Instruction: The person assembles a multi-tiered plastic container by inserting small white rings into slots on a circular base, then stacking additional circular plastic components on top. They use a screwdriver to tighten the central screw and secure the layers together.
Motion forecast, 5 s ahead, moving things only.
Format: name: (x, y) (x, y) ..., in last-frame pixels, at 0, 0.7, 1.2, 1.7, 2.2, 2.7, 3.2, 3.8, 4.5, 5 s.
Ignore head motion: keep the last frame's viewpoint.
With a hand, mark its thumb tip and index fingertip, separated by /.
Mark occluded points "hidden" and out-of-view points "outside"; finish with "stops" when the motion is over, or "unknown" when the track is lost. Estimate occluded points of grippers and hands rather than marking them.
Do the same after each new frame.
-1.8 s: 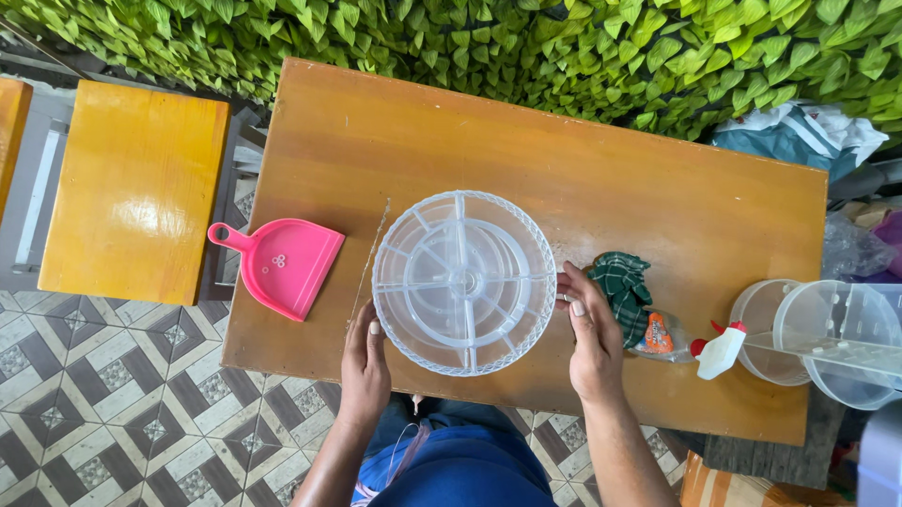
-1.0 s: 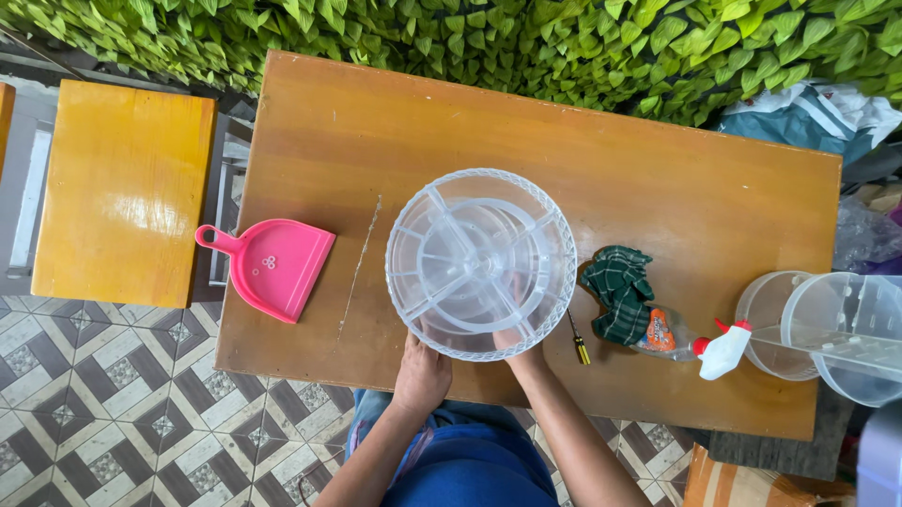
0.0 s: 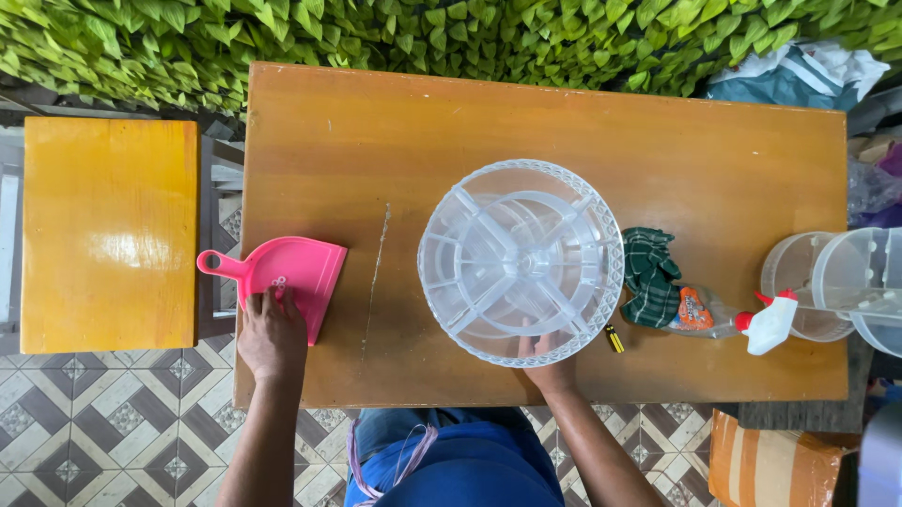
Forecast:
clear tiered round plastic organizer: (520, 263) (531, 273) (545, 267) stops
yellow and black screwdriver: (613, 338) (613, 338) (615, 323) (642, 351) (679, 412) (727, 421) (715, 404) (716, 405) (706, 392) (712, 396)
small white ring: (279, 289) (343, 298) (423, 311) hidden hidden hidden hidden hidden hidden hidden
left hand: (288, 294)/(274, 291) (290, 291)/(282, 295) (419, 320)/(416, 309) (566, 368)/(567, 360) (570, 343)/(564, 341) (563, 362)/(570, 339) (551, 368)/(555, 350) (551, 368)/(560, 344) (554, 356)/(560, 338) (554, 366)/(559, 343)
right hand: (525, 323)/(541, 303) (539, 326)/(550, 309) (608, 336)/(627, 322) (636, 349)/(642, 336) (668, 414)/(673, 398) (714, 412)/(724, 401) (699, 395)/(705, 385) (699, 394)/(707, 386) (692, 383)/(695, 372) (695, 386)/(700, 376)

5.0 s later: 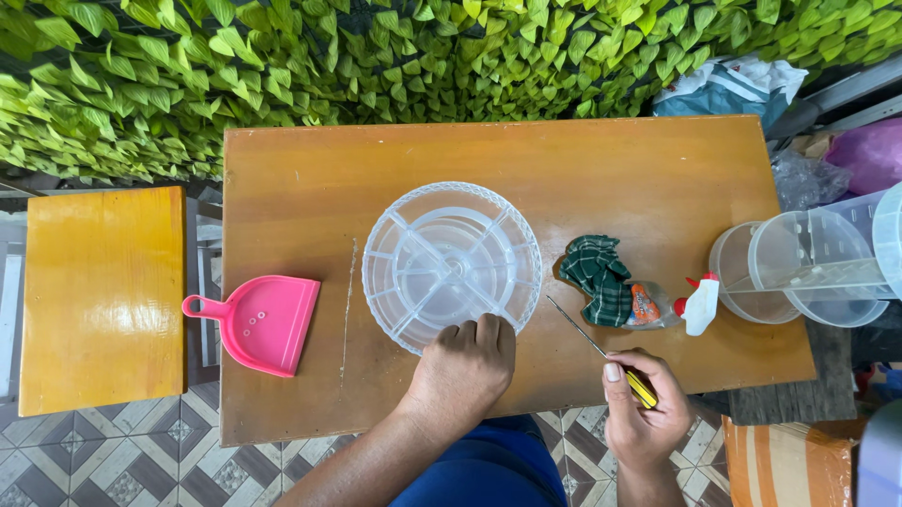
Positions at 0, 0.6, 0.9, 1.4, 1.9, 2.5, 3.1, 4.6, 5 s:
yellow and black screwdriver: (626, 373) (610, 343) (617, 340) (623, 357) (581, 346) (560, 344) (536, 337) (561, 324) (582, 338)
left hand: (483, 362)/(484, 340) (479, 358)/(482, 340) (481, 358)/(484, 318) (500, 360)/(492, 318) (483, 366)/(493, 313) (492, 364)/(483, 318) (484, 365)/(493, 312) (490, 368)/(498, 325) (493, 378)/(506, 324)
right hand: (610, 366)/(614, 356) (595, 333)/(598, 327) (603, 334)/(606, 328) (603, 354)/(615, 339) (557, 342)/(569, 333) (529, 341)/(546, 330) (507, 340)/(529, 323) (521, 314)/(533, 323) (539, 319)/(539, 332)

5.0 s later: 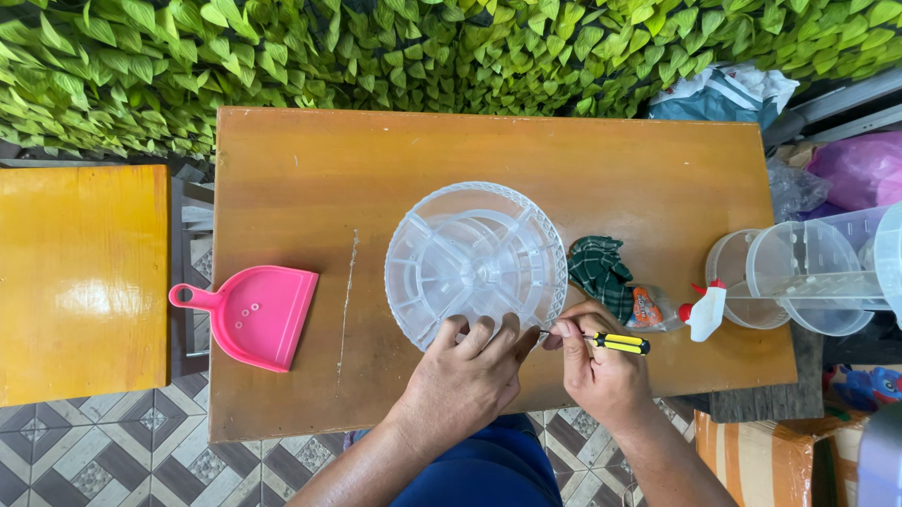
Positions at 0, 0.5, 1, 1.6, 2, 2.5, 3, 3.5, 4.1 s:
yellow and black screwdriver: (606, 339) (599, 368) (634, 356) (671, 336) (631, 320) hidden hidden hidden hidden
left hand: (513, 377)/(529, 323) (497, 380)/(496, 372) (487, 364)/(484, 363) (491, 369)/(500, 343) (378, 339)/(372, 302) (409, 310)/(394, 272) (397, 323)/(393, 316) (434, 331)/(441, 334) (432, 333)/(431, 336)
right hand: (563, 319)/(561, 332) (564, 329)/(560, 334) (588, 333)/(578, 335) (662, 331)/(627, 336) (616, 319)/(591, 333) (498, 323)/(496, 321) (504, 283)/(505, 280) (509, 272)/(505, 265) (505, 287)/(503, 278)

